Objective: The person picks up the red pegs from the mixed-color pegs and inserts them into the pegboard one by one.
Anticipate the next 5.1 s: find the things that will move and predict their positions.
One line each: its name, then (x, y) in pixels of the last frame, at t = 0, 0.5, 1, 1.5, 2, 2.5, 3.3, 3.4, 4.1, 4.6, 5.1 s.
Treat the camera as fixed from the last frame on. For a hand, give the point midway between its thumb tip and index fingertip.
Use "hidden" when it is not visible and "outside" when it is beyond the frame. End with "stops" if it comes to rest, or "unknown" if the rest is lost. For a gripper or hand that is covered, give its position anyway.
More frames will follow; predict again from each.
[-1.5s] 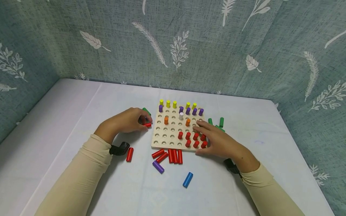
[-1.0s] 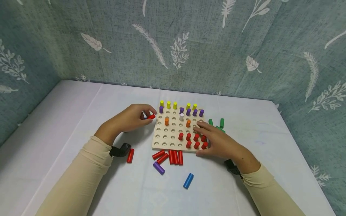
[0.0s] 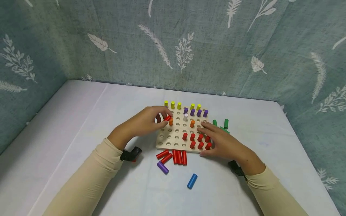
red peg: (168, 119) (172, 122) (174, 130) (178, 136) (181, 141) (183, 142) stops
left hand: (165, 121) (169, 125) (172, 130) (174, 138) (177, 143) (179, 143) (181, 145) (181, 146) (179, 140) (160, 135) (143, 142)

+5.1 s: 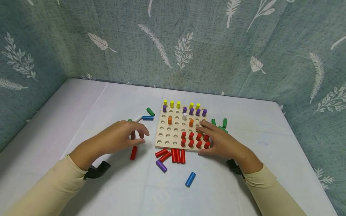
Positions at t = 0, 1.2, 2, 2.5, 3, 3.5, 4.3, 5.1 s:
red peg: (134, 153) (134, 152) (135, 150) (143, 143) (154, 138) (165, 136) (172, 134) (174, 133)
left hand: (142, 140) (133, 154) (134, 153) (142, 142) (154, 137) (162, 136) (168, 135) (171, 135)

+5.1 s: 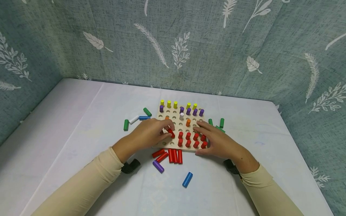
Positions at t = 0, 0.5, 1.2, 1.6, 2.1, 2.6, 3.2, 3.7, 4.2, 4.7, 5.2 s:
left hand: (168, 135) (168, 136) (169, 135) (170, 135) (171, 135) (169, 135) (160, 139) (158, 151) (156, 154) stops

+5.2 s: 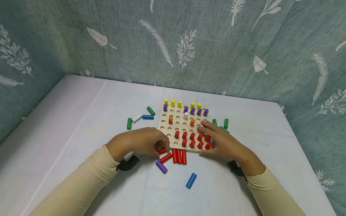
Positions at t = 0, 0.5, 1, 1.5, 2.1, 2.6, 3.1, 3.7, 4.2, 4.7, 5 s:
red peg: (162, 151) (158, 152) (158, 153) (160, 147) (165, 132) (166, 129) (165, 132) (167, 132) stops
left hand: (159, 156) (155, 155) (155, 156) (159, 149) (163, 135) (164, 132) (163, 132) (164, 132) (164, 133) (166, 134) (166, 134)

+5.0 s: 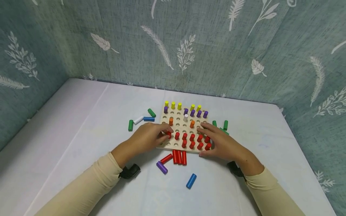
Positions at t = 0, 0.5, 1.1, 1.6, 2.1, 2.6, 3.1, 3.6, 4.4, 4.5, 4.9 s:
red peg: (167, 159) (167, 159) (167, 159) (167, 159) (169, 157) (169, 157) (168, 157) (169, 146) (163, 131) stops
left hand: (167, 136) (168, 134) (170, 139) (169, 150) (167, 158) (167, 159) (166, 159) (166, 149) (160, 133) stops

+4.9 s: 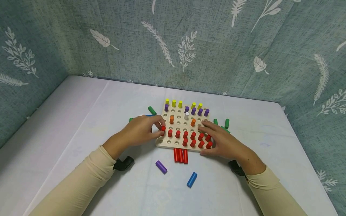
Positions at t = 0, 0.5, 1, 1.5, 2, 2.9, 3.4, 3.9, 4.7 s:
red peg: (176, 155) (176, 155) (176, 155) (176, 155) (176, 155) (176, 156) (174, 156) (175, 156) (169, 144)
left hand: (160, 131) (158, 133) (159, 133) (168, 135) (172, 147) (171, 155) (170, 157) (169, 157) (164, 146)

